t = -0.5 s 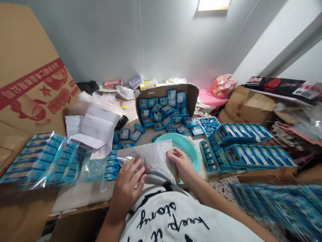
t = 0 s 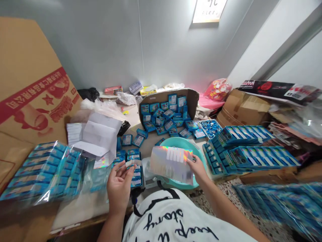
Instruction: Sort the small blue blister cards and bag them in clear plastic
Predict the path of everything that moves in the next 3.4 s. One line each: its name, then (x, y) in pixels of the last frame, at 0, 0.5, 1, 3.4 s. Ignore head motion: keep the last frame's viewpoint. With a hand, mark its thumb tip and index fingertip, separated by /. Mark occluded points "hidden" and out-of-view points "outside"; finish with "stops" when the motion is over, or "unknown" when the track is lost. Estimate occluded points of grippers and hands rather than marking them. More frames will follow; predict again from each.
small holographic sticker: (130, 163) (132, 165) (136, 150) (134, 151)
left hand: (132, 166)/(124, 162) (129, 166)/(125, 160) (133, 149)/(133, 150) (136, 180)/(133, 167)
right hand: (185, 158)/(188, 155) (141, 167)/(143, 157) (140, 151)/(139, 147) unknown

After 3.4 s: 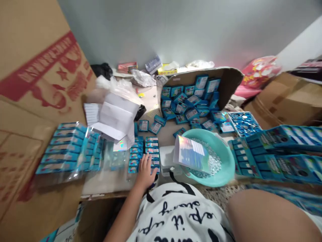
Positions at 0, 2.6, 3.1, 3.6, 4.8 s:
row of blue blister packs: (152, 155) (158, 154) (155, 162) (151, 170) (106, 177)

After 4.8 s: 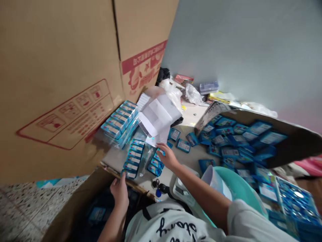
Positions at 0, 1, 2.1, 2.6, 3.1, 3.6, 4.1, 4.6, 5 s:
holographic sticker sheet: (216, 183) (214, 190) (196, 207) (174, 180) (194, 206) (196, 207) (200, 203) (198, 187) (218, 193)
row of blue blister packs: (157, 162) (168, 159) (189, 164) stops
left hand: (127, 173)/(127, 177) (169, 174)/(164, 165) (202, 207)/(195, 190) (164, 215)/(165, 215) (203, 227)/(202, 206) (210, 213)/(211, 198) (204, 206)/(213, 196) (216, 213)/(219, 206) (193, 179)/(187, 176)
right hand: (158, 152)/(156, 147) (222, 212)/(224, 200) (237, 240)/outside unknown

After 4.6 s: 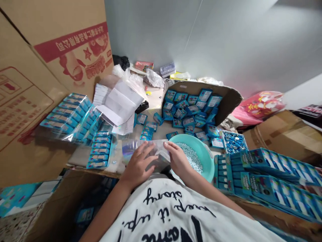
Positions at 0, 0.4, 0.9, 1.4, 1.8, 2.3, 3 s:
holographic sticker sheet: (152, 154) (179, 156) stops
left hand: (155, 165)/(158, 159) (141, 147)/(139, 148) (136, 143)/(137, 144) (140, 148)/(138, 149) (142, 148)/(144, 147) (142, 152)/(142, 154) (142, 152)/(141, 152)
right hand: (165, 144)/(164, 144) (202, 156)/(205, 155) (148, 147)/(147, 141) (147, 150)/(148, 150) (145, 153)/(145, 152) (146, 155)/(147, 156) (149, 155)/(151, 148)

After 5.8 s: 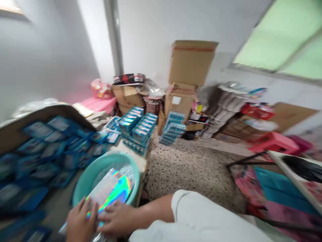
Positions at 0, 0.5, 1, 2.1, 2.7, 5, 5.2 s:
holographic sticker sheet: (107, 194) (110, 197) (104, 203) (107, 198) (107, 198) outside outside
left hand: (96, 208)/(94, 203) (87, 212)/(85, 205) (90, 226)/(90, 223) outside outside outside unknown
right hand: (105, 236)/(101, 231) outside/(94, 241) outside outside outside outside outside

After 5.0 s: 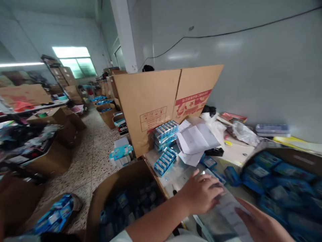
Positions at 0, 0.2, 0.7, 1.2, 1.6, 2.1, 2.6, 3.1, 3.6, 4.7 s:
holographic sticker sheet: (224, 214) (223, 221) (237, 220) (237, 215) (235, 216) (233, 214) (234, 215) (238, 216) (240, 214) outside
small holographic sticker: hidden hidden hidden hidden hidden hidden hidden hidden (223, 198) (211, 185)
left hand: (221, 200)/(226, 187) (211, 190)/(219, 179) (214, 188)/(228, 187) (212, 186)/(220, 177) (211, 186)/(220, 182) (210, 184)/(218, 181) (211, 190)/(222, 188) (211, 191)/(223, 190) (212, 199)/(216, 202) (210, 184)/(206, 181)
right hand: (238, 211)/(233, 202) (222, 202)/(214, 194) (238, 201)/(226, 191) (235, 195)/(225, 189) (233, 196)/(222, 189) (230, 198)/(219, 190) (233, 201)/(222, 192) (234, 203)/(222, 191) (257, 211)/(249, 203) (214, 188)/(215, 189)

